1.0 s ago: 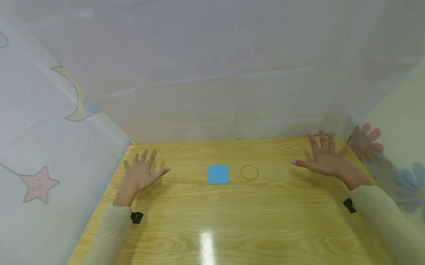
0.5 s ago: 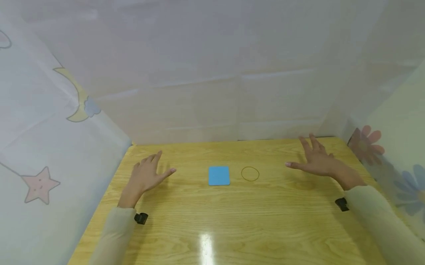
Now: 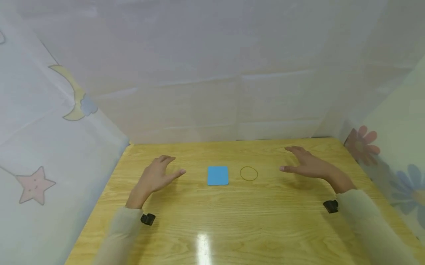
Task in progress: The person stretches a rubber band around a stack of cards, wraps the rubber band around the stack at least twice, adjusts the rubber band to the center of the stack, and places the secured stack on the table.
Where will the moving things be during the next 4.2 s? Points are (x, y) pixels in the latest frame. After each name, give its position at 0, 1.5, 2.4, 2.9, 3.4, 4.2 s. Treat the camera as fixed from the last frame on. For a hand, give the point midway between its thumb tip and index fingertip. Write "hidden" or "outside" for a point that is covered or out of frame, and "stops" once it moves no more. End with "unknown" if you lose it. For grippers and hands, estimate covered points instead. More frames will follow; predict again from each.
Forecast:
left hand: (183, 165) (209, 172) (218, 174) (223, 175) (226, 178) (225, 178)
right hand: (288, 158) (271, 167) (264, 170) (261, 173) stops

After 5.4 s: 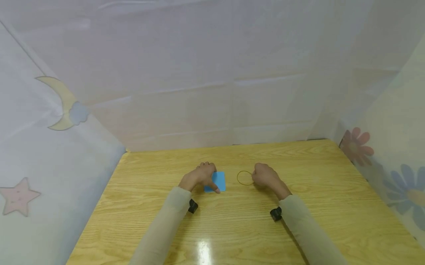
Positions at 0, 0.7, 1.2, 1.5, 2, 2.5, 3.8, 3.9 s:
stack of blue-topped square cards: (216, 181) (217, 181) (216, 181) (217, 181) (218, 180) (221, 177) (228, 170) (228, 171)
left hand: (223, 182) (225, 182) (223, 175) (221, 174) (221, 172) (223, 169) stops
right hand: (263, 178) (261, 177) (256, 174) (254, 174) (250, 173) (242, 182) (243, 176) (243, 176)

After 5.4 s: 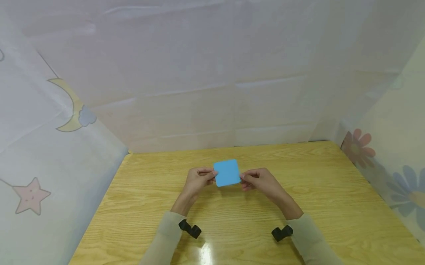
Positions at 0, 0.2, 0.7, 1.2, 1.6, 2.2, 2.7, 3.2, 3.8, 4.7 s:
stack of blue-topped square cards: (227, 173) (225, 172) (221, 168) (219, 167) (219, 166) (226, 175) (231, 181) (232, 178) (229, 174) (222, 168)
thin yellow rubber band: hidden hidden (240, 175) (242, 176) (241, 177) (244, 169) (243, 169) (241, 170) (237, 168) (231, 163)
left hand: (221, 173) (219, 172) (215, 169) (214, 168) (213, 167) (220, 173) (225, 178) (225, 175) (222, 173) (217, 168)
right hand: (245, 179) (247, 177) (248, 175) (249, 174) (250, 174) (252, 166) (248, 165) (246, 168) (244, 172) (239, 177)

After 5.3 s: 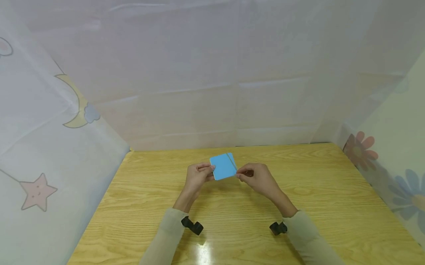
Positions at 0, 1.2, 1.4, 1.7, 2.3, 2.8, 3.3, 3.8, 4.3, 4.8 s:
stack of blue-topped square cards: (223, 166) (220, 162) (221, 162) (221, 159) (220, 154) (218, 153) (224, 159) (226, 163) (228, 169) (225, 166)
thin yellow rubber band: (232, 163) (225, 160) (225, 160) (226, 157) (225, 151) (224, 148) (231, 157) (233, 160) (238, 166) (233, 162)
left hand: (218, 167) (216, 164) (217, 164) (217, 162) (216, 159) (214, 158) (220, 162) (221, 165) stops
right hand: (241, 177) (237, 183) (234, 186) (231, 180) (237, 164) (246, 157) (247, 163) (245, 168) (247, 172) (244, 173)

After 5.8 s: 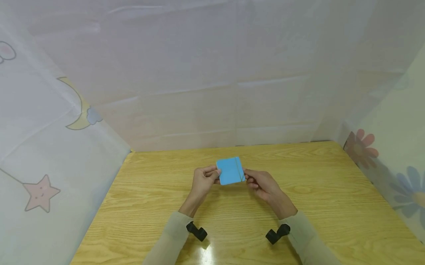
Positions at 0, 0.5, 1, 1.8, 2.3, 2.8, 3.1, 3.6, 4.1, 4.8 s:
stack of blue-topped square cards: (230, 171) (230, 173) (232, 176) (237, 180) (237, 185) (234, 176) (230, 170) (228, 169) (227, 167) (229, 164)
thin yellow rubber band: (238, 169) (238, 172) (240, 176) (246, 180) (246, 185) (241, 176) (238, 169) (235, 167) (234, 164) (236, 162)
left hand: (224, 169) (224, 171) (226, 173) (232, 177) (232, 179) (228, 173) (224, 170) (222, 168) stops
right hand: (248, 172) (247, 172) (250, 172) (250, 170) (256, 166) (254, 167) (252, 171) (245, 179) (242, 176) (245, 173)

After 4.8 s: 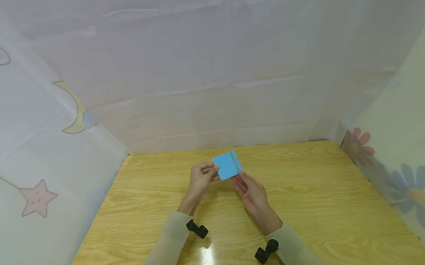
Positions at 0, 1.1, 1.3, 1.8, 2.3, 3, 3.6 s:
stack of blue-topped square cards: (228, 165) (228, 164) (228, 165) (231, 164) (229, 165) (230, 170) (234, 176)
thin yellow rubber band: (234, 163) (233, 161) (233, 162) (235, 161) (233, 163) (236, 168) (240, 176)
left hand: (223, 167) (223, 167) (224, 168) (227, 168) (224, 168) (226, 171) (228, 177)
right hand: (243, 173) (242, 171) (240, 173) (238, 175) (241, 178) (251, 161) (250, 166)

